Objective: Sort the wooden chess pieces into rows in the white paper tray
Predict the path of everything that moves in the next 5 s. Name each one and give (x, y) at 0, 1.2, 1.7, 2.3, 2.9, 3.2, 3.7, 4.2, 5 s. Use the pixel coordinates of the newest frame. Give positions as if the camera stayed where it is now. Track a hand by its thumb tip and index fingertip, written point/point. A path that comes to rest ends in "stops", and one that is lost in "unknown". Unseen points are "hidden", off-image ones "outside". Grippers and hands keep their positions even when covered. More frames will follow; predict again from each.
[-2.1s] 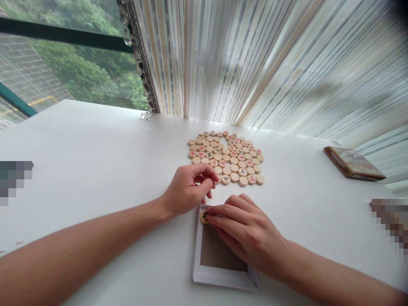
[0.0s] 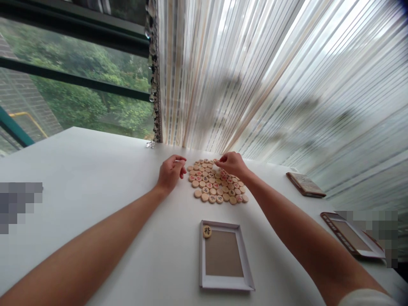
wooden chess piece with red 帅: (215, 162) (221, 195) (223, 197) (222, 195) (221, 192) (215, 184) (217, 186) (217, 188) (218, 190)
left hand: (185, 162)/(186, 163) (224, 196)/(221, 199) (222, 197)/(223, 199) (223, 199)/(224, 197) (223, 196)/(223, 188) (220, 192)/(218, 180) (220, 193)/(221, 184) (219, 191)/(221, 184) (217, 198)/(223, 188)
right hand: (216, 160)/(219, 158) (223, 198)/(221, 192) (226, 195)/(224, 192) (222, 202)/(225, 194) (224, 193)/(222, 187) (217, 185)/(213, 182) (216, 194)/(218, 186) (218, 185)/(216, 186) (215, 191)/(220, 192)

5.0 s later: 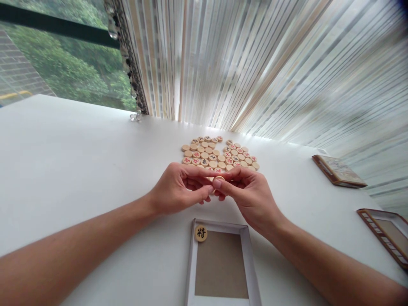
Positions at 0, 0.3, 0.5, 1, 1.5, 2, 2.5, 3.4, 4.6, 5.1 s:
left hand: (216, 192)/(225, 177) (219, 189)/(225, 173) (219, 186)/(223, 174) (218, 190)/(225, 174) (216, 183)/(216, 172) (217, 186)/(217, 173) (219, 185)/(219, 174) (219, 187)/(217, 171) (218, 190)/(224, 178) (219, 194)/(228, 185)
right hand: (212, 184)/(222, 183) (214, 182)/(217, 180) (217, 179)/(215, 179) (214, 186)/(218, 180) (211, 191)/(219, 173) (210, 194)/(216, 174) (212, 193)/(217, 174) (217, 181)/(217, 172) (215, 184)/(218, 181) (212, 188)/(221, 187)

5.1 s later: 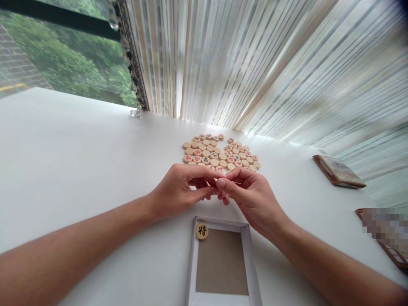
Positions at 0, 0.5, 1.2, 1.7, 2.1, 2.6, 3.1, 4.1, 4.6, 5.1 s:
wooden chess piece with red 帅: (221, 182) (221, 181) (216, 178) (212, 185) (215, 192) (218, 191) (219, 194) (206, 233) (204, 232) (203, 231)
left hand: (221, 192)/(230, 183) (221, 190)/(228, 178) (216, 183)/(215, 177) (219, 190)/(219, 185) (216, 194)/(217, 195) (213, 189)/(220, 192) (215, 191)/(218, 194) (197, 176)/(213, 177) stops
right hand: (215, 186)/(223, 185) (217, 184)/(222, 181) (219, 179)/(216, 173) (212, 205)/(215, 191) (206, 203)/(216, 190) (212, 204)/(216, 184) (209, 204)/(215, 195) (207, 239)/(205, 232) stops

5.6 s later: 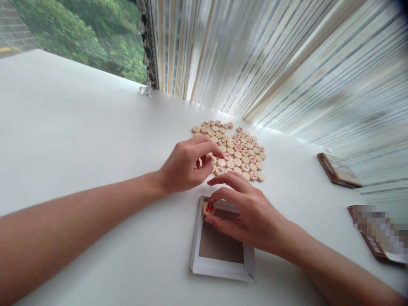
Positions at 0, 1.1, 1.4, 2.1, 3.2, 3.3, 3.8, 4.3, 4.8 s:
left hand: (209, 158)/(223, 161) (209, 158)/(223, 160) (205, 153)/(217, 153) (197, 135)/(202, 136) (239, 130)/(235, 127) (239, 132)/(237, 125) (243, 133)/(240, 130) (239, 162)/(229, 159) (231, 166)/(227, 164)
right hand: (209, 213)/(209, 206) (212, 213)/(214, 205) (252, 152)/(251, 158) (282, 139)/(273, 146) (267, 137)/(259, 143) (266, 137)/(258, 143) (267, 138)/(258, 142) (262, 144)/(253, 147) (229, 167)/(228, 170)

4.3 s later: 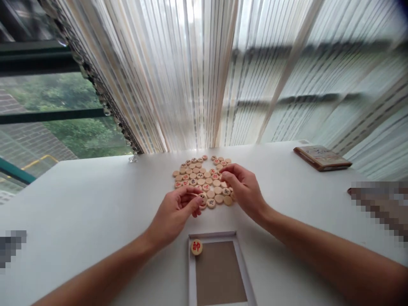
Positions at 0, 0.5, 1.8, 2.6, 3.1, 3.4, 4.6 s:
left hand: (205, 195)/(202, 193) (199, 201)/(200, 199) (203, 208)/(204, 198) (201, 203)/(200, 196) (200, 203)/(200, 193) (202, 203)/(202, 197) (206, 216)/(204, 201)
right hand: (222, 172)/(219, 175) (195, 204)/(201, 205) (195, 206)/(200, 209) (197, 213)/(199, 195) (196, 207)/(198, 199) (195, 204)/(197, 205) (195, 204)/(207, 214)

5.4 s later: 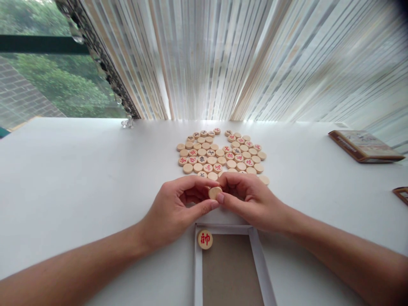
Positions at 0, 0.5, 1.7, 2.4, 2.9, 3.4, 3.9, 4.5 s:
wooden chess piece with black 士: (215, 193) (213, 189) (225, 244) (220, 241) stops
left hand: (222, 204)/(221, 188) (213, 194)/(212, 190) (203, 192)/(210, 180) (203, 193)/(210, 180) (204, 194)/(210, 180) (204, 193)/(211, 181) (203, 193)/(210, 181) (201, 190)/(208, 180)
right hand: (208, 200)/(225, 203) (224, 193)/(218, 188) (231, 248)/(236, 257) (226, 244)/(231, 251) (223, 241)/(232, 249) (224, 241)/(232, 251) (232, 245)/(242, 254) (230, 229)/(243, 236)

